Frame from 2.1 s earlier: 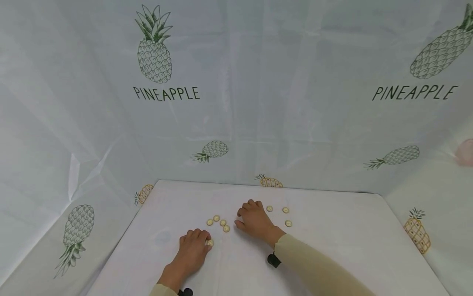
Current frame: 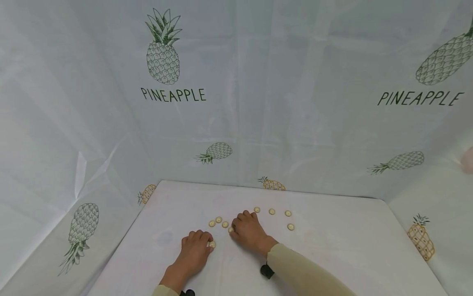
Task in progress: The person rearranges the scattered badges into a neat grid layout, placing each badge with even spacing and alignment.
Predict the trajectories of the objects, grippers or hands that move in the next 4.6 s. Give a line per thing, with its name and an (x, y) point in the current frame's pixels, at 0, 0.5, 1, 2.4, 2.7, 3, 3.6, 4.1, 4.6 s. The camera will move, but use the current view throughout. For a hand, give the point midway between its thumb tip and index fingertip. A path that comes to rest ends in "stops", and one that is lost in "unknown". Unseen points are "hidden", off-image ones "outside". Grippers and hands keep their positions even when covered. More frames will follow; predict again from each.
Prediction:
round cream badge: (231, 229) (229, 230) (238, 228) (277, 223) (273, 224) stops
right hand: (233, 234) (232, 233) (240, 232) (280, 227) (277, 228) (276, 228) (275, 228) (275, 227) (258, 221)

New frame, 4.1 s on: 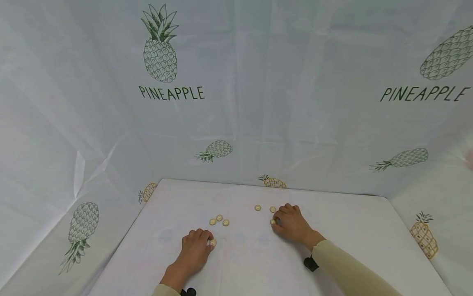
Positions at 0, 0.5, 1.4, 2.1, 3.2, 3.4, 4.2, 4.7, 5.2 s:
round cream badge: (225, 222) (225, 222) (225, 223) (225, 224) (224, 224) (227, 223) (257, 218) stops
right hand: (276, 226) (259, 220) (226, 227) (227, 228) (226, 228) (229, 226) (260, 223) stops

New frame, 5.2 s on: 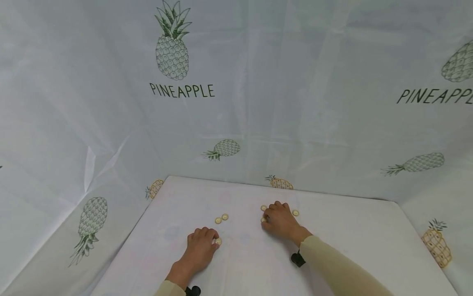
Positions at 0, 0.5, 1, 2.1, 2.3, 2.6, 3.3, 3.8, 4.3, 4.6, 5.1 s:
round cream badge: (225, 217) (225, 217) (225, 217) (224, 217) (224, 217) (226, 218) (226, 218) (231, 217) (244, 220) (253, 223) (272, 229)
right hand: (265, 224) (264, 222) (251, 219) (226, 220) (226, 221) (228, 220) (230, 222) (235, 220) (246, 224) (256, 227) (276, 234)

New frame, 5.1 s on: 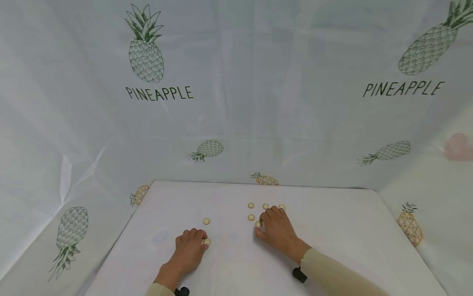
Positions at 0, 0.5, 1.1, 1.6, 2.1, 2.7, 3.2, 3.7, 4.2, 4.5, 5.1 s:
round cream badge: (258, 224) (276, 229) (286, 234) (287, 237) (287, 238) (286, 237) (286, 236) (286, 235) (286, 236) (286, 236) hidden
right hand: (262, 229) (282, 234) (292, 239) (294, 241) (292, 243) (292, 241) (292, 240) (292, 239) (293, 239) (292, 239) (287, 230)

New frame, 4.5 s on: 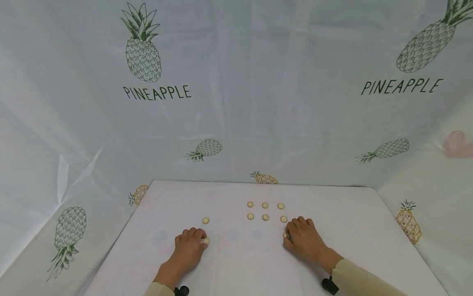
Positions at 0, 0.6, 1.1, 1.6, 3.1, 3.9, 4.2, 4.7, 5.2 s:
round cream badge: (206, 220) (206, 220) (206, 220) (206, 220) (206, 219) (206, 218) (212, 217) (228, 216) (248, 218)
right hand: (291, 238) (286, 229) (245, 214) (211, 214) (209, 221) (211, 220) (216, 219) (233, 219) (252, 221)

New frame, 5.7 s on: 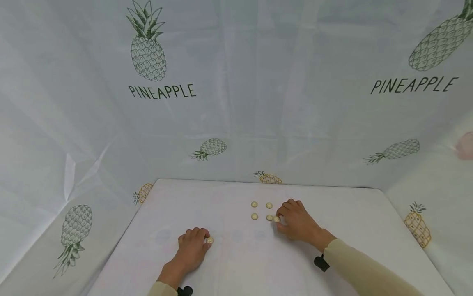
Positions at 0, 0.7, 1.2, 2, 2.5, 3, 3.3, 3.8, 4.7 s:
round cream badge: (276, 219) (277, 234) (273, 234) stops
round cream badge: (210, 240) (209, 240) (210, 240) (210, 241) (209, 240) (211, 240) (222, 233) (251, 231) (254, 233)
left hand: (210, 246) (209, 246) (209, 246) (210, 246) (210, 245) (210, 246) (223, 239) (251, 237) (254, 238)
right hand: (280, 224) (282, 239) (277, 239) stops

